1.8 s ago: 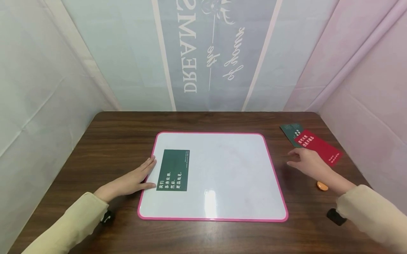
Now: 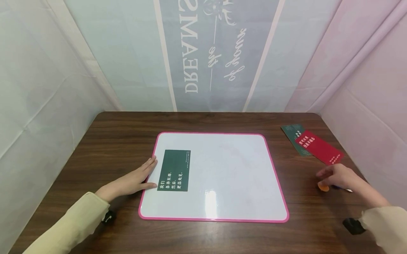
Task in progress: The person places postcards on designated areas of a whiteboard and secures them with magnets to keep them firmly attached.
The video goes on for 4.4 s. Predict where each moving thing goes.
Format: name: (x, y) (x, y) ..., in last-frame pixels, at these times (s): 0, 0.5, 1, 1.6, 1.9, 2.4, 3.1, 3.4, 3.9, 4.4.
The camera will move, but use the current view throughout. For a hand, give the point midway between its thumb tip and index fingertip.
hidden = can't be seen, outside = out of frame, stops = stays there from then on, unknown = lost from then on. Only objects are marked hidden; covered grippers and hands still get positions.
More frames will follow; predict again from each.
orange round magnet: (324, 188) (323, 188) (323, 188) (312, 186) (304, 184) (292, 178) (278, 171) (271, 168) (262, 162) (252, 156)

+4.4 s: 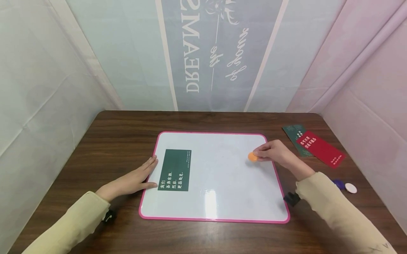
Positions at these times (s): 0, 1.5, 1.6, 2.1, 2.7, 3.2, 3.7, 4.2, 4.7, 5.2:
orange round magnet: (253, 157) (225, 146) (222, 145) (212, 144) (203, 145) (195, 147) (188, 148) (183, 149) (180, 150) (178, 151)
right hand: (258, 154) (231, 143) (229, 143) (218, 142) (208, 142) (200, 145) (192, 146) (187, 147) (185, 147) (182, 148)

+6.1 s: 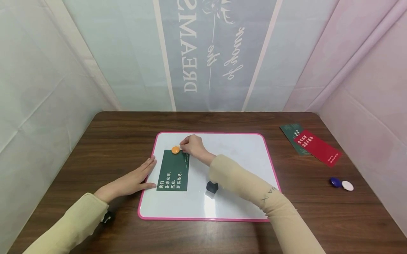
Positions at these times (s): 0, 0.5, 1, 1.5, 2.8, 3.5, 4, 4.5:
right hand: (182, 147) (188, 147) (202, 146) (213, 143) (244, 138) (263, 135) (276, 133) (288, 131)

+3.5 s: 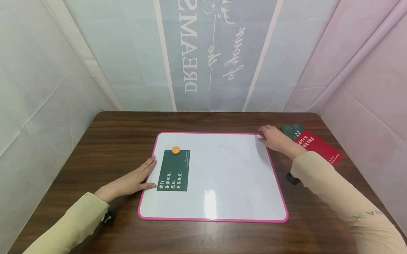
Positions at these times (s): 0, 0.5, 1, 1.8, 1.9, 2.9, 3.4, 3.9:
right hand: (263, 135) (277, 133) (288, 131) (304, 132) (306, 132) (325, 141) (325, 144) (324, 144)

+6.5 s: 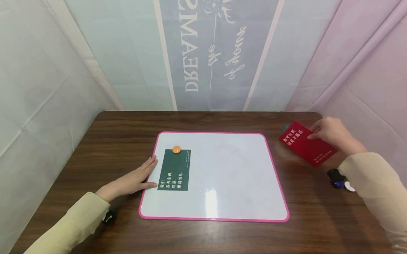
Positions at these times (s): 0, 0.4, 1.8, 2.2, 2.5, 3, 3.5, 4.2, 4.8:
red postcard: (308, 144) (302, 145) (275, 151) (270, 151) (263, 154) (254, 158) (245, 161) (234, 164) (223, 166)
right hand: (315, 134) (308, 135) (288, 143) (283, 145) (276, 149) (266, 152) (258, 157) (247, 159) (236, 162)

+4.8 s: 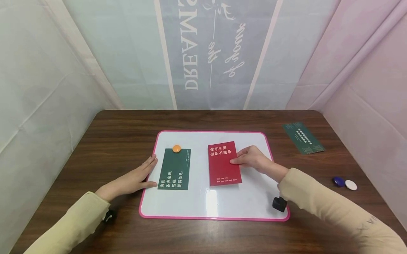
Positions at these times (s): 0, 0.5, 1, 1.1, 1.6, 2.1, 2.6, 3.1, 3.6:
red postcard: (225, 164) (218, 165) (215, 167) (214, 168) stops
right hand: (237, 160) (230, 162) (228, 164) (228, 165) (226, 166) (226, 168) (231, 162) (241, 159) (254, 159)

